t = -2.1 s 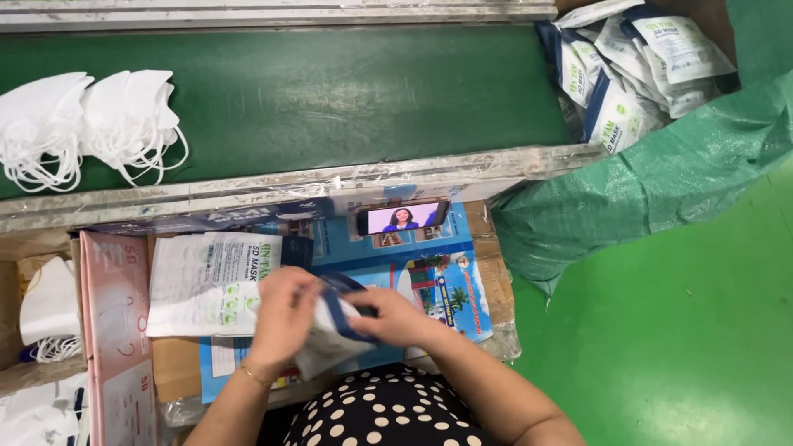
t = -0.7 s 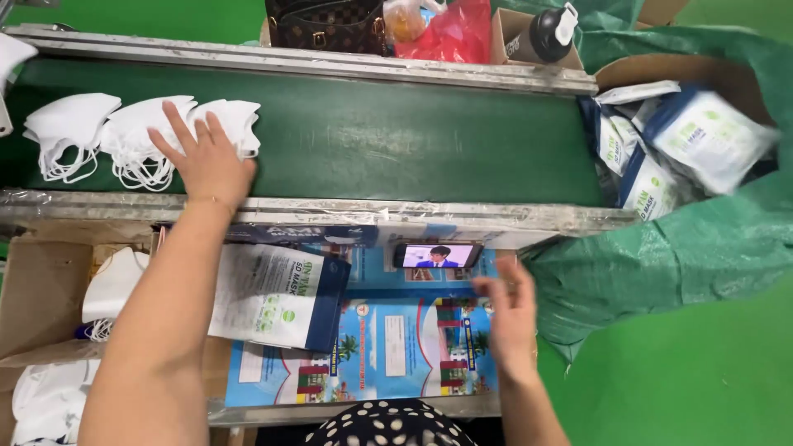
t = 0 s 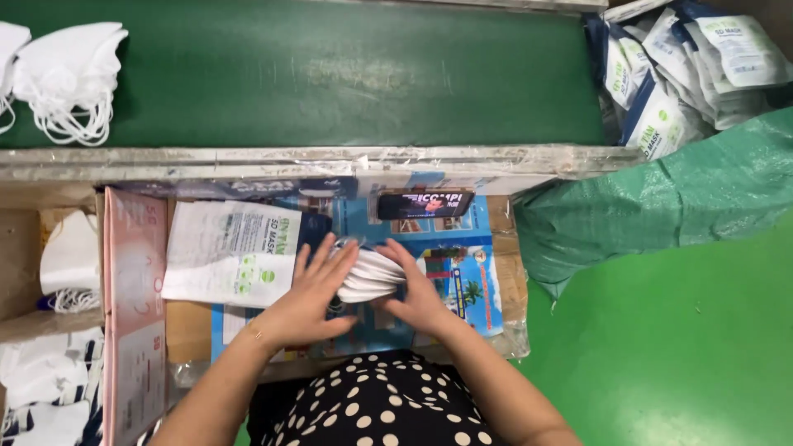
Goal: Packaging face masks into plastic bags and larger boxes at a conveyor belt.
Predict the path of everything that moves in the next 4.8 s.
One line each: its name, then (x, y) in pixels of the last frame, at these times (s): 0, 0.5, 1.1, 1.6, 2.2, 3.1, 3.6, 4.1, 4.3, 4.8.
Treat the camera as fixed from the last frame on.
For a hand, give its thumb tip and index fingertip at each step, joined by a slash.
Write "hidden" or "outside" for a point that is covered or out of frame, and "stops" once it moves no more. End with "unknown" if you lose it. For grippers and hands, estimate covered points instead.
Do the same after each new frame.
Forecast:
white and navy mask pouch: (245, 255) (245, 255) (243, 261) (300, 262) (360, 308) (358, 327) (753, 62) (690, 94) (690, 94) hidden
stack of white masks: (369, 275) (379, 276) (382, 271) (379, 263) (376, 298) hidden hidden hidden hidden hidden
stack of white masks: (69, 74) (69, 74) (69, 74) (69, 74) (69, 74) (69, 74) (177, 58) (366, 269) (364, 270) (555, 349)
left hand: (351, 323)/(355, 248) (348, 295)/(363, 251) (302, 249)/(291, 255) (348, 286)/(337, 290) (363, 294)/(362, 287) (342, 286)/(341, 279) (173, 83)/(168, 69) (348, 291)/(333, 224) (351, 300)/(361, 232) (313, 275)/(306, 251)
right hand: (378, 299)/(388, 242) (382, 288)/(369, 268) (404, 290)/(387, 275) (364, 266)/(373, 253) (361, 312)/(356, 296) (381, 298)/(383, 293) (505, 234)/(500, 218) (376, 291)/(380, 251) (357, 300)/(367, 248) (427, 265)/(419, 261)

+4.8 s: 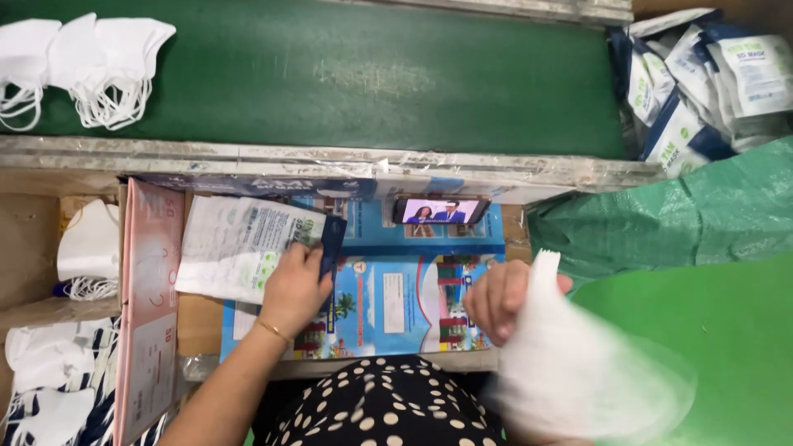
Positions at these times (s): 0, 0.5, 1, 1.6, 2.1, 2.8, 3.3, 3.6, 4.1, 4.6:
white and navy mask pouch: (260, 250) (276, 254) (322, 262) (358, 297) (362, 315) hidden hidden hidden hidden hidden
white and navy mask pouch: hidden hidden (256, 250) (256, 250) (256, 250) (256, 250) (256, 250) (256, 250) (259, 252) (302, 252)
stack of white masks: (576, 359) (349, 323) (387, 269) hidden hidden hidden hidden hidden hidden hidden
stack of white masks: (114, 64) (114, 64) (114, 64) (114, 64) (114, 64) (232, 52) (377, 259) (385, 271) (444, 253) (351, 289)
left hand: (328, 271)/(322, 247) (336, 264)/(324, 264) (360, 276)/(356, 284) (346, 259)/(342, 257) (364, 290)/(363, 281) (205, 76)/(207, 55) (357, 274)/(335, 206) (370, 300)/(376, 234) (327, 270)/(320, 250) (343, 280)/(336, 274)
right hand: (443, 268)/(435, 263) (367, 320)/(369, 296) (378, 299)/(373, 294) (379, 301)/(381, 282) (379, 296)/(377, 292) (504, 244)/(497, 230) (395, 275)/(400, 247) (369, 293)/(377, 249) (462, 244)/(463, 255) (366, 284)/(369, 266)

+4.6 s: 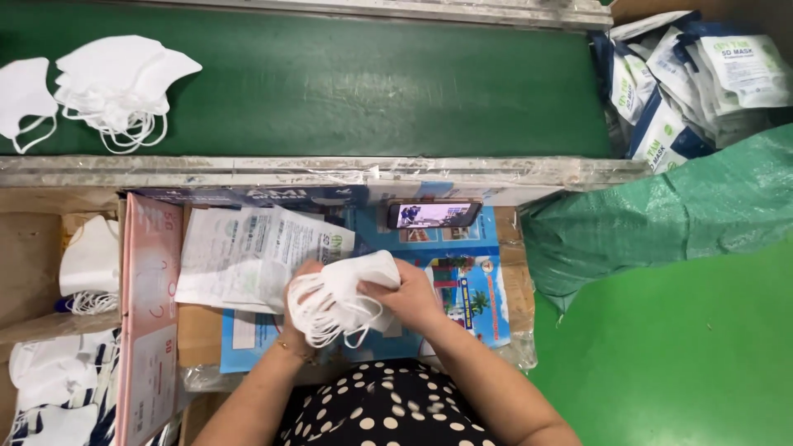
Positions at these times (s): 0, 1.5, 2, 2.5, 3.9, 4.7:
white and navy mask pouch: (291, 254) (358, 307) (743, 59) (671, 35) stops
white and navy mask pouch: hidden (255, 255) (255, 255) (255, 255) (258, 253) (358, 307)
stack of white masks: (124, 82) (124, 82) (128, 60) (384, 254) (365, 316) (385, 307)
left hand: (338, 283)/(331, 278) (353, 271)/(352, 269) (143, 92)/(115, 74) (353, 281)/(345, 214) (318, 254)/(313, 255) (364, 276)/(369, 271)
right hand: (362, 286)/(364, 268) (391, 291)/(397, 292) (534, 232)/(527, 222) (405, 282)/(408, 259) (388, 315)/(385, 292) (378, 323)/(370, 303)

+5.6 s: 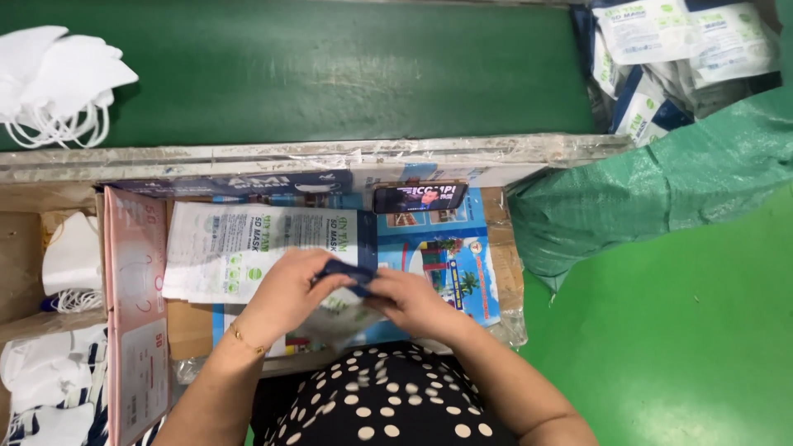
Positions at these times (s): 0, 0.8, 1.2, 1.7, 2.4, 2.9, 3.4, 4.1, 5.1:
white and navy mask pouch: (337, 304) (318, 326) (392, 195) hidden hidden hidden hidden hidden hidden
white and navy mask pouch: (297, 245) (297, 245) (297, 245) (297, 245) (297, 245) (297, 245) (297, 245) (297, 245) (245, 234)
stack of white masks: (68, 81) (68, 81) (68, 81) (42, 33) (199, 142) (334, 224) (347, 228) (362, 247) (381, 235)
left hand: (347, 279)/(338, 273) (314, 300)/(309, 298) (250, 274)/(249, 255) (158, 84)/(73, 16) (245, 203)/(247, 170) (336, 267)/(344, 246) (350, 292)/(333, 215) (351, 286)/(359, 234) (305, 264)/(298, 240)
right hand: (373, 307)/(369, 293) (358, 306)/(364, 300) (483, 183)/(464, 193) (403, 261)/(401, 256) (340, 272)/(328, 253) (378, 272)/(396, 193) (391, 265)/(373, 241) (369, 283)/(374, 234) (404, 267)/(393, 243)

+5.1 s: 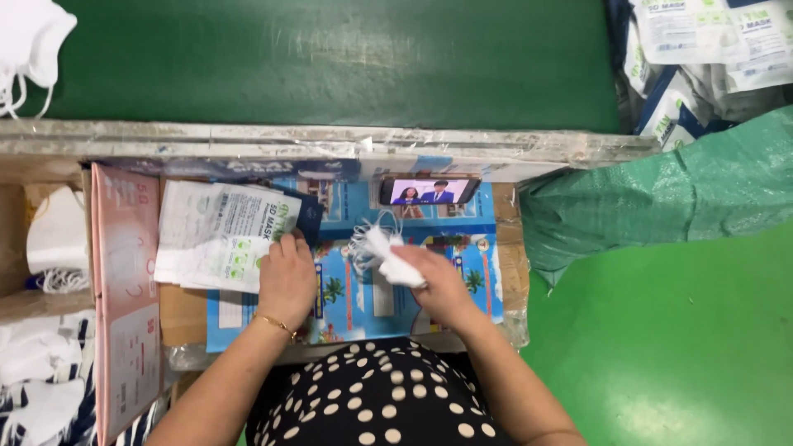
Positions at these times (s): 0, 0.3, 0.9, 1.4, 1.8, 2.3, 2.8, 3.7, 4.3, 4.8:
white and navy mask pouch: (242, 235) (235, 240) (317, 260) (349, 291) (350, 318) (551, 148) (736, 103) stops
stack of white masks: (390, 258) (373, 272) (374, 258) hidden hidden hidden hidden hidden hidden hidden
stack of white masks: (31, 43) (31, 43) (31, 43) (31, 43) (31, 43) (31, 43) (179, 48) (370, 266) (452, 341) (383, 263)
left hand: (303, 263)/(297, 238) (293, 241)/(281, 242) (350, 273)/(343, 275) (328, 248)/(330, 249) (349, 288)/(350, 281) (234, 139)/(203, 92) (188, 94)/(181, 71) (358, 298)/(364, 229) (303, 256)/(294, 228) (281, 233)/(272, 235)
right hand: (407, 276)/(398, 251) (396, 285)/(379, 267) (365, 279)/(359, 273) (362, 301)/(350, 270) (366, 299)/(363, 255) (534, 210)/(533, 201) (442, 250)/(440, 219) (374, 286)/(375, 237) (439, 295)/(424, 287) (405, 280)/(390, 264)

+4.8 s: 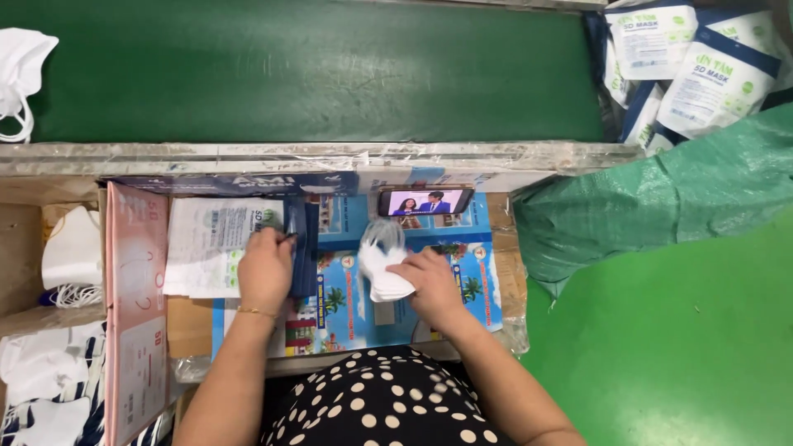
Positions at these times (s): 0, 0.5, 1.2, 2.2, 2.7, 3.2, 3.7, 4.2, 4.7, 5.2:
white and navy mask pouch: (242, 247) (312, 263) (343, 291) (354, 320) (368, 292) (747, 81) stops
white and navy mask pouch: hidden (241, 248) (241, 248) (241, 248) (241, 248) (241, 248) (241, 248) (241, 248) (246, 251) (279, 256)
stack of white masks: (22, 72) (22, 72) (22, 72) (22, 72) (22, 72) (119, 42) (366, 245) (360, 270) (526, 283) (332, 288)
left hand: (289, 240)/(281, 242) (355, 289)/(345, 289) (336, 259)/(333, 256) (365, 292)/(353, 294) (339, 258)/(337, 254) (139, 93)/(117, 65) (341, 282)/(308, 208) (356, 289)/(364, 238) (312, 266)/(303, 245) (346, 279)/(333, 276)
right hand: (409, 284)/(393, 268) (380, 268)/(389, 261) (365, 327)/(356, 283) (370, 290)/(370, 282) (419, 278)/(415, 272) (503, 242)/(493, 233) (388, 271)/(399, 235) (363, 298)/(362, 262) (437, 257)/(432, 257) (357, 292)/(362, 275)

